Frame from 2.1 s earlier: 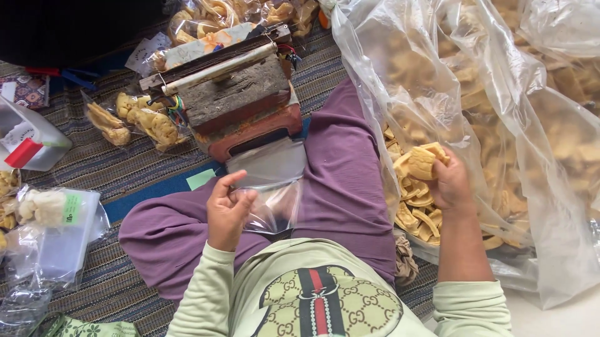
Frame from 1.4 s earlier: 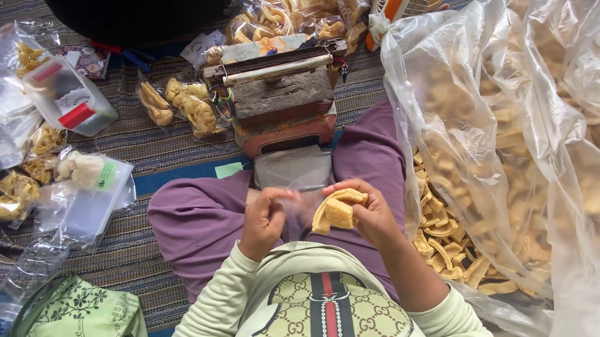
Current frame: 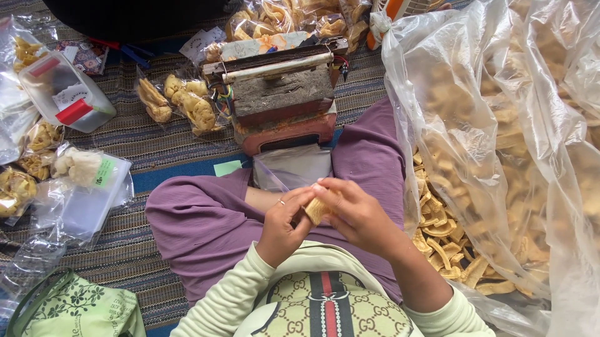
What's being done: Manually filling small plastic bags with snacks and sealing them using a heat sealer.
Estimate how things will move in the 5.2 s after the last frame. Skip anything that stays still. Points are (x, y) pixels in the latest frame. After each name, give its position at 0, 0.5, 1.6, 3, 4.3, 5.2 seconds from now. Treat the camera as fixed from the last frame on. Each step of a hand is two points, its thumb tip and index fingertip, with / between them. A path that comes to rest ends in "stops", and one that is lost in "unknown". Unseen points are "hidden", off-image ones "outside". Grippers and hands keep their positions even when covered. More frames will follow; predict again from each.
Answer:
small clear plastic bag: (294, 198) (299, 192) (316, 215) (310, 207) (341, 227) (346, 233)
handful of curled yellow crackers: (316, 210) (320, 193) (313, 226) (306, 234) (324, 246) (326, 248)
single curved yellow cracker: hidden hidden hidden hidden (397, 180) (361, 215)
left hand: (309, 211)/(318, 194) (307, 203)/(320, 177) (323, 250)/(327, 225) (307, 232)/(314, 209) (326, 249)/(333, 222) (329, 253)/(334, 226)
right hand: (325, 215)/(314, 189) (316, 211)/(309, 191) (321, 232)/(328, 234) (418, 240)/(425, 232) (415, 187)/(410, 166) (377, 219)/(364, 203)

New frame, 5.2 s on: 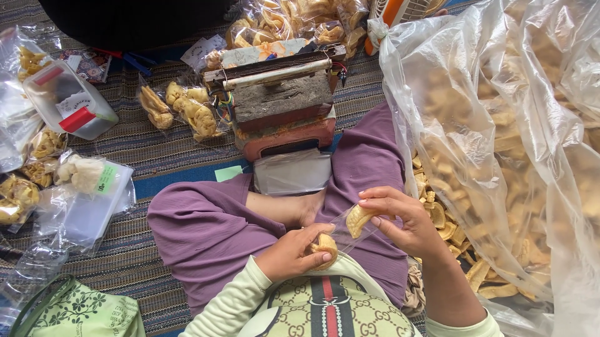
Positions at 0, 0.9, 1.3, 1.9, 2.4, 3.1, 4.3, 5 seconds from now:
small clear plastic bag: (343, 237) (336, 239) (324, 242) (321, 242) (323, 244) (314, 229) (307, 214) (312, 192)
handful of curled yellow crackers: (323, 252) (322, 254) (314, 258) (313, 261) (322, 262) (313, 249) (307, 233) hidden
single curved yellow cracker: (358, 219) (341, 225) (325, 228) (318, 233) (320, 234) (312, 221) (310, 210) (313, 191)
left hand: (327, 256)/(332, 229) (328, 259)/(332, 237) (320, 258)/(324, 238) (317, 265)/(324, 233) (318, 267)/(325, 250) (311, 242)/(319, 222) (311, 221)/(312, 185) (303, 192)/(303, 187)
right hand: (374, 222)/(361, 207) (350, 235)/(354, 224) (341, 228)/(338, 221) (336, 237)/(337, 232) (335, 239)/(339, 234) (330, 231)/(323, 218) (333, 198)/(328, 183) (340, 185)/(336, 183)

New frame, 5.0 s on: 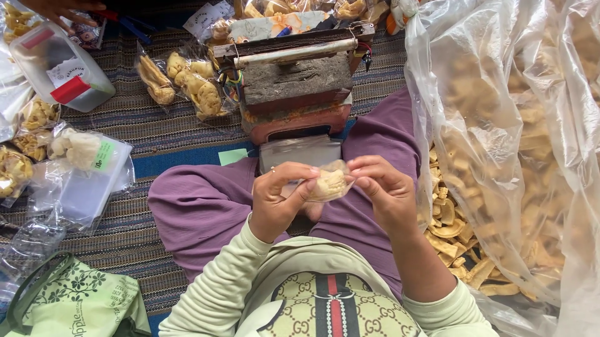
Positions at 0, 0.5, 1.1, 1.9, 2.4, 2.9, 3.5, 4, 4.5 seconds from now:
small clear plastic bag: (326, 183) (319, 190) (318, 149) (310, 105) (312, 107) (309, 168) (314, 183) (315, 191) (311, 190)
handful of curled yellow crackers: hidden hidden hidden (316, 120) (317, 121) hidden hidden (312, 205) (314, 205)
single curved yellow cracker: (327, 183) (319, 187) (320, 151) (307, 93) (308, 93) (311, 128) (316, 181) (314, 185) (308, 180)
left hand: (317, 183)/(317, 179) (291, 174)/(301, 173) (298, 147)/(300, 146) (280, 73)/(279, 75) (281, 73)/(281, 74) (307, 152)/(308, 153) (307, 173)/(307, 174) (294, 179)/(294, 175) (298, 186)/(293, 145)
right hand: (356, 178)/(352, 175) (353, 178)/(348, 179) (337, 149)/(335, 148) (331, 62)/(331, 65) (333, 63)/(333, 65) (304, 146)/(300, 143) (330, 174)/(330, 156) (349, 172)/(346, 170) (306, 216)/(310, 173)

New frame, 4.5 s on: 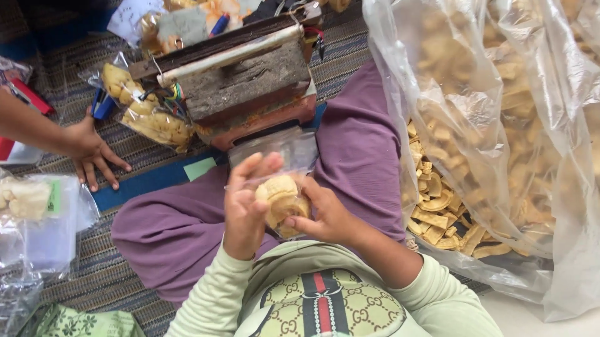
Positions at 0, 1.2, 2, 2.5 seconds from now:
small clear plastic bag: (284, 201) (271, 182) hidden hidden
handful of curled yellow crackers: (289, 218) (278, 194) hidden hidden
single curved yellow cracker: (278, 190) (272, 169) hidden hidden
left hand: (264, 208)/(256, 153) (255, 162)/(255, 145) (264, 158)/(256, 147) (276, 160)/(262, 145)
right hand: (283, 228)/(282, 178) (282, 210)/(276, 182) (444, 62)/(437, 23) (433, 146)/(435, 133)

